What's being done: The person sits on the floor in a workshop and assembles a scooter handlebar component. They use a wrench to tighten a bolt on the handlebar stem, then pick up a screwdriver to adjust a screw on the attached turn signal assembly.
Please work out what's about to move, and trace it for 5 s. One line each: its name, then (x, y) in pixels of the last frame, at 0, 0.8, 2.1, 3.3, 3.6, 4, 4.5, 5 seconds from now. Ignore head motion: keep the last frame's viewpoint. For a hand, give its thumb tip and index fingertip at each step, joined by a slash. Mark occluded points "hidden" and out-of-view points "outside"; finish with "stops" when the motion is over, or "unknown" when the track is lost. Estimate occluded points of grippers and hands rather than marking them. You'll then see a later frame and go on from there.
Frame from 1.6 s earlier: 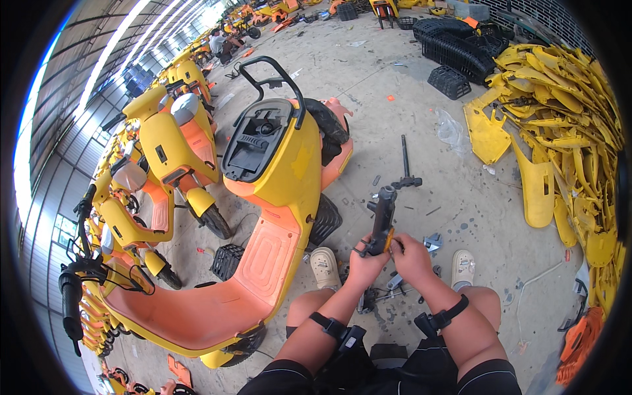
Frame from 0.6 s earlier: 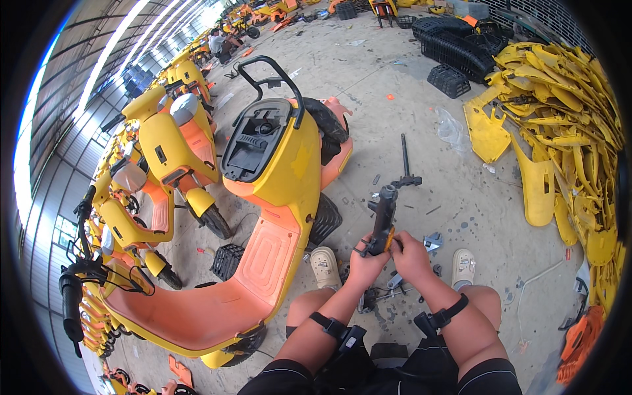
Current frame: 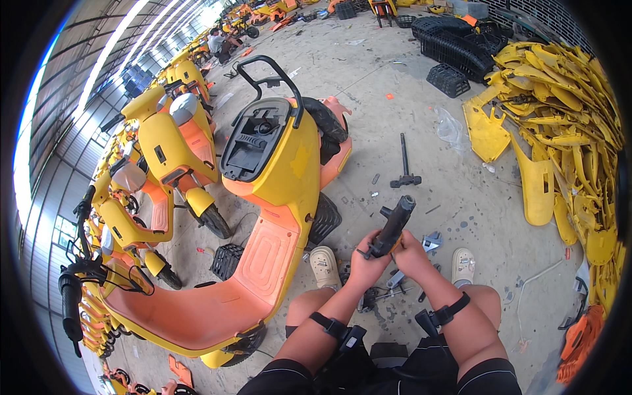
black fork shock absorber with orange reflector: (389, 233) (374, 225) (384, 226) (383, 223) (381, 222) (389, 232) (383, 221) (392, 227)
left hand: (390, 254)/(382, 231) (387, 250)/(381, 235) (390, 251)/(384, 231) (386, 241)/(382, 227) (384, 241)/(381, 230) (389, 247)/(385, 232) (383, 239)/(381, 232) (390, 245)/(385, 234)

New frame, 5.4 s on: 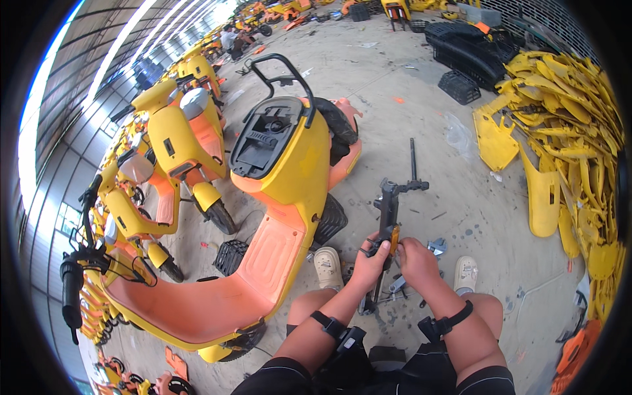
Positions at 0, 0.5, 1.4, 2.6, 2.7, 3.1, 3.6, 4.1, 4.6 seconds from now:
black fork shock absorber with orange reflector: (387, 225) (402, 232) (396, 239) (399, 233) (394, 229) (392, 229) (391, 229) (396, 231) (389, 229)

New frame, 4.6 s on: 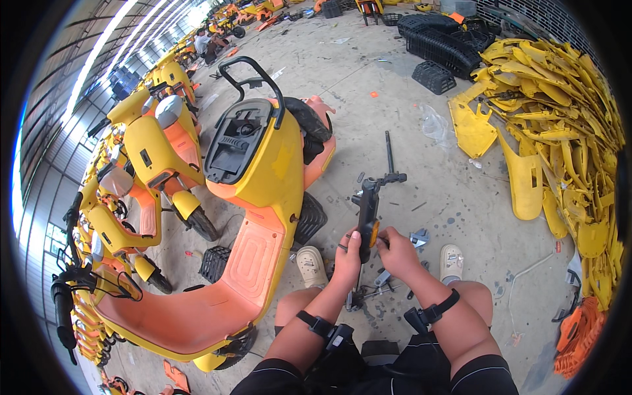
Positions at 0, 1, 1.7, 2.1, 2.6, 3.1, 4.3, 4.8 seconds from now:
black fork shock absorber with orange reflector: (366, 224) (369, 227) (376, 228) (372, 226) (373, 226) (374, 226) (357, 230) (349, 230)
left hand: (354, 232)/(363, 228) (359, 236)/(365, 230) (366, 239)/(368, 229) (361, 237)/(367, 229) (362, 238)/(368, 232) (361, 236)/(368, 236) (344, 233)/(364, 234) (333, 236)/(355, 226)

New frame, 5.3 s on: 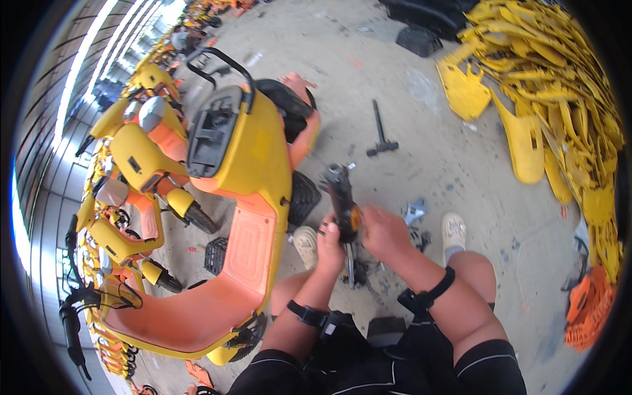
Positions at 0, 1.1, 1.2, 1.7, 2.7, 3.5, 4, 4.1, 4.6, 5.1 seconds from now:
black fork shock absorber with orange reflector: (345, 209) (371, 204) (369, 202) (365, 193) (363, 203) (361, 210) (353, 206) (353, 205) (358, 203) (359, 191)
left hand: (331, 226)/(343, 205) (357, 217)/(355, 201) (357, 216)/(356, 202) (352, 200)/(364, 209) (350, 216)/(354, 208) (348, 224)/(351, 214) (341, 216)/(352, 213) (341, 213)/(352, 212) (344, 201)/(358, 216) (347, 201)/(356, 208)
right hand: (364, 222)/(368, 222) (367, 214)/(365, 217) (368, 214)/(366, 217) (383, 215)/(380, 211) (373, 220)/(377, 222) (370, 223)/(369, 222) (370, 225)/(371, 224) (371, 225)/(371, 223) (373, 225)/(372, 222) (370, 211)/(370, 214)

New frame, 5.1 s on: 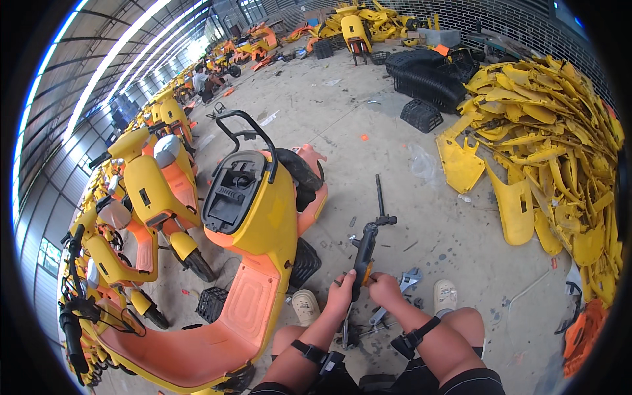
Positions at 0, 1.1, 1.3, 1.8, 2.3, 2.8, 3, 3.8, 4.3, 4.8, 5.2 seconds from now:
black fork shock absorber with orange reflector: (362, 263) (361, 273) (367, 272) (369, 273) (372, 270) (375, 276) (368, 272) (369, 271) (365, 275) (361, 270) (340, 277)
left hand: (352, 270)/(359, 277) (352, 279)/(361, 286) (356, 282)/(364, 283) (358, 282)/(363, 279) (361, 282)/(366, 278) (362, 290)/(358, 272) (358, 285)/(355, 271) (358, 283)/(357, 272) (354, 286)/(353, 272) (350, 281)/(353, 273) (328, 276)/(343, 278)

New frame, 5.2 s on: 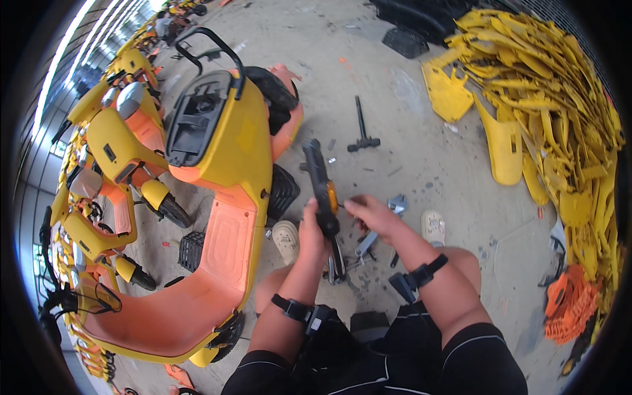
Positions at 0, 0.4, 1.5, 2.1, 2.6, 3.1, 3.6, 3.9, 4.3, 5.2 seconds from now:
black fork shock absorber with orange reflector: (324, 202) (304, 208) (293, 226) (297, 205) (313, 201) (322, 207) stops
small black-handled adjustable wrench: (396, 258) (396, 258) (399, 248) (387, 185) (355, 253) (342, 251) (344, 239) (349, 240) (349, 239) (344, 244)
left hand: (310, 201)/(327, 203) (283, 199)/(308, 205) (270, 218)/(297, 221) (273, 199)/(306, 200) (314, 191)/(326, 193) (326, 196)/(339, 207) (331, 198)/(339, 206) stops
right hand: (348, 202)/(348, 206) (394, 198)/(392, 210) (394, 258)/(396, 260) (391, 203)/(390, 195) (374, 213)/(370, 225) (357, 220)/(366, 237) (357, 216)/(373, 229) (360, 217)/(372, 227) (356, 218)/(375, 230) (350, 217)/(364, 231)

